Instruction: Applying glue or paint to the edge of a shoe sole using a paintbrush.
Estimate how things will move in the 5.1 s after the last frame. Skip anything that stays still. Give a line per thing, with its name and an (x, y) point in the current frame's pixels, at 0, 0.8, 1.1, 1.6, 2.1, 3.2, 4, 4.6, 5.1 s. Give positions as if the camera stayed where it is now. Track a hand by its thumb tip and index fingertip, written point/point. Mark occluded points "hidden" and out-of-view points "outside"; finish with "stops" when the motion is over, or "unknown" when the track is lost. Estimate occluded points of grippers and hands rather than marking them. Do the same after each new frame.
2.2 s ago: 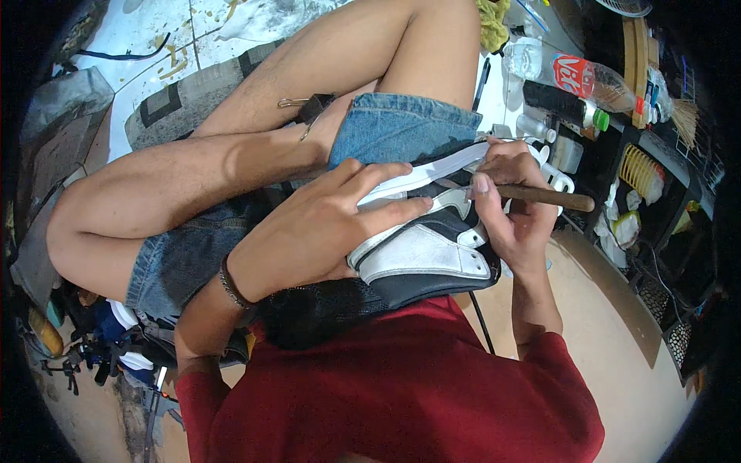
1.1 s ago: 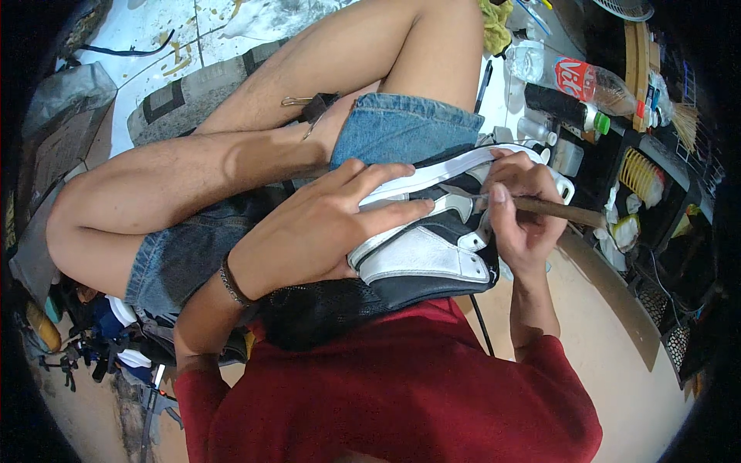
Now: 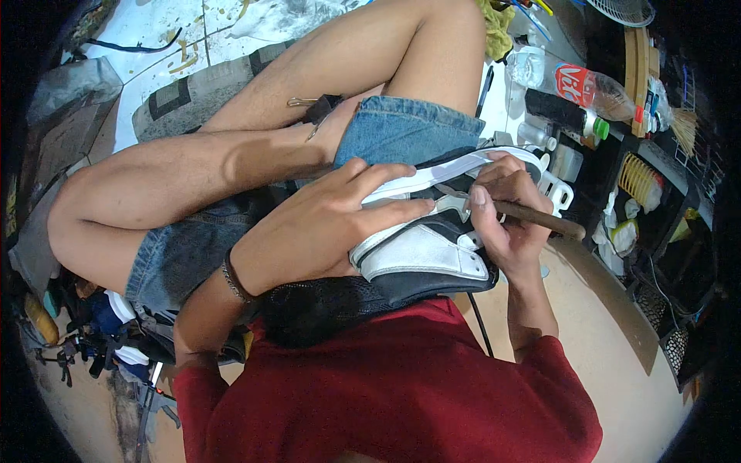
black, white and grey high-top sneaker: (438, 230) (437, 230) (439, 229) (438, 229) (437, 228) (434, 251) (419, 196) (401, 171) (401, 171)
wooden-handled glue applicator with metal tip: (515, 211) (515, 207) (515, 204) (503, 202) (506, 198) (567, 170) (554, 142) (553, 106) outside
left hand: (367, 257)/(431, 210) (369, 259)/(428, 212) (367, 257)/(431, 210) (361, 259)/(430, 209) (364, 260)/(431, 210) (439, 194)/(423, 173) (400, 99)/(375, 121) (404, 36)/(398, 32) outside
right hand: (473, 188)/(487, 199) (476, 190)/(492, 200) (471, 188)/(487, 195) (464, 189)/(479, 193) (468, 187)/(483, 192) (575, 167)/(565, 158) (538, 131)/(538, 123) (493, 80)/(503, 65) outside

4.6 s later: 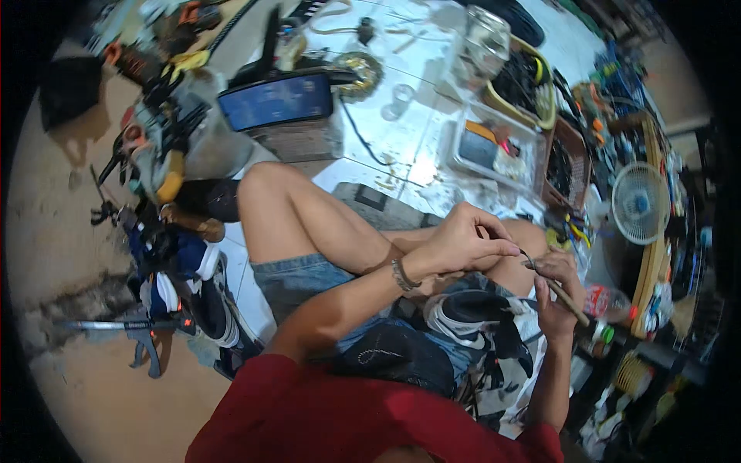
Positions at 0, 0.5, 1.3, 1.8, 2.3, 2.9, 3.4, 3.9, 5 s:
black, white and grey high-top sneaker: (472, 324) (472, 324) (472, 324) (472, 324) (472, 324) (472, 324) (489, 326) (481, 349) (473, 354)
wooden-handled glue applicator with metal tip: (553, 286) (493, 157) (407, 91) (406, 87) (419, 82) (491, 43) (587, 272) (566, 325) (575, 316)
left hand: (508, 247)/(505, 245) (444, 157)/(448, 171) (421, 169)/(426, 196) (421, 166)/(428, 186) (432, 172)/(430, 190) (462, 193)/(467, 209) (491, 312)/(486, 299) (498, 337)/(488, 323) (484, 343)/(481, 318)
right hand: (533, 273)/(538, 268) (478, 161)/(480, 158) (402, 99)/(409, 93) (404, 95)/(411, 89) (406, 88)/(416, 86) (490, 42)/(478, 38) (588, 268)/(581, 264) (573, 327)/(567, 319) (575, 317)/(571, 312)

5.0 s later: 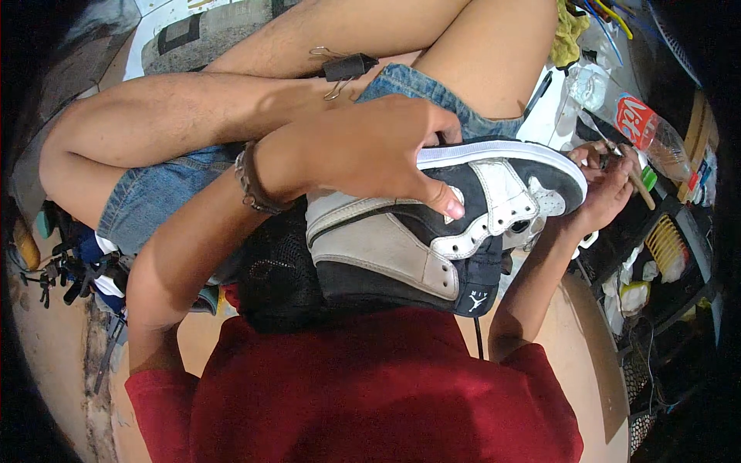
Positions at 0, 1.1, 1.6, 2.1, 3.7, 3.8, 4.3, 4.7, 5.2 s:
black, white and grey high-top sneaker: (438, 226) (449, 214) (451, 222) (455, 228) stops
wooden-handled glue applicator with metal tip: (623, 160) (583, 159) (570, 153) (570, 154) (566, 145) (573, 144) (561, 140) (570, 144) (564, 142)
left hand: (454, 211)/(448, 145) (377, 263)/(473, 174) (388, 279)/(474, 179) (394, 276)/(481, 178) (394, 278)/(481, 182) (395, 279)/(480, 182) (403, 284)/(479, 181) stops
right hand: (625, 163)/(616, 147) (539, 148)/(549, 138) (530, 143)/(541, 140) (532, 139)/(543, 138) (533, 132)/(540, 129) (545, 132)/(549, 130) (533, 131)/(537, 127) (542, 133)/(546, 131) (537, 134)/(542, 132)

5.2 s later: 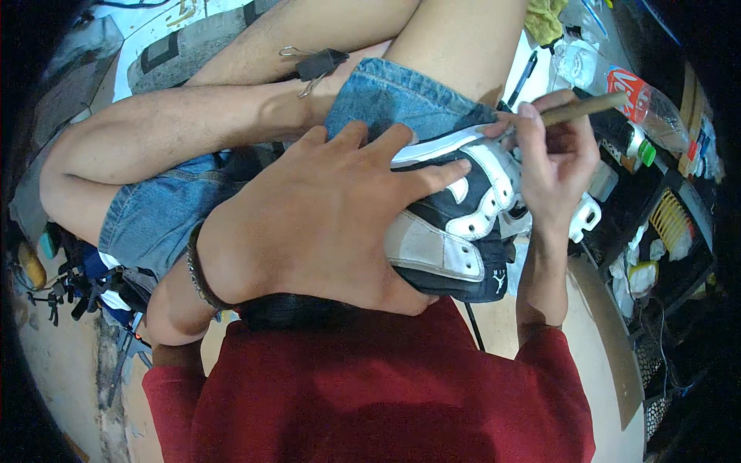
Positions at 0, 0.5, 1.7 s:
black, white and grey high-top sneaker: (446, 215) (452, 207) (407, 177)
left hand: (398, 275)/(459, 166) (413, 274)/(452, 159) (391, 240)/(452, 132)

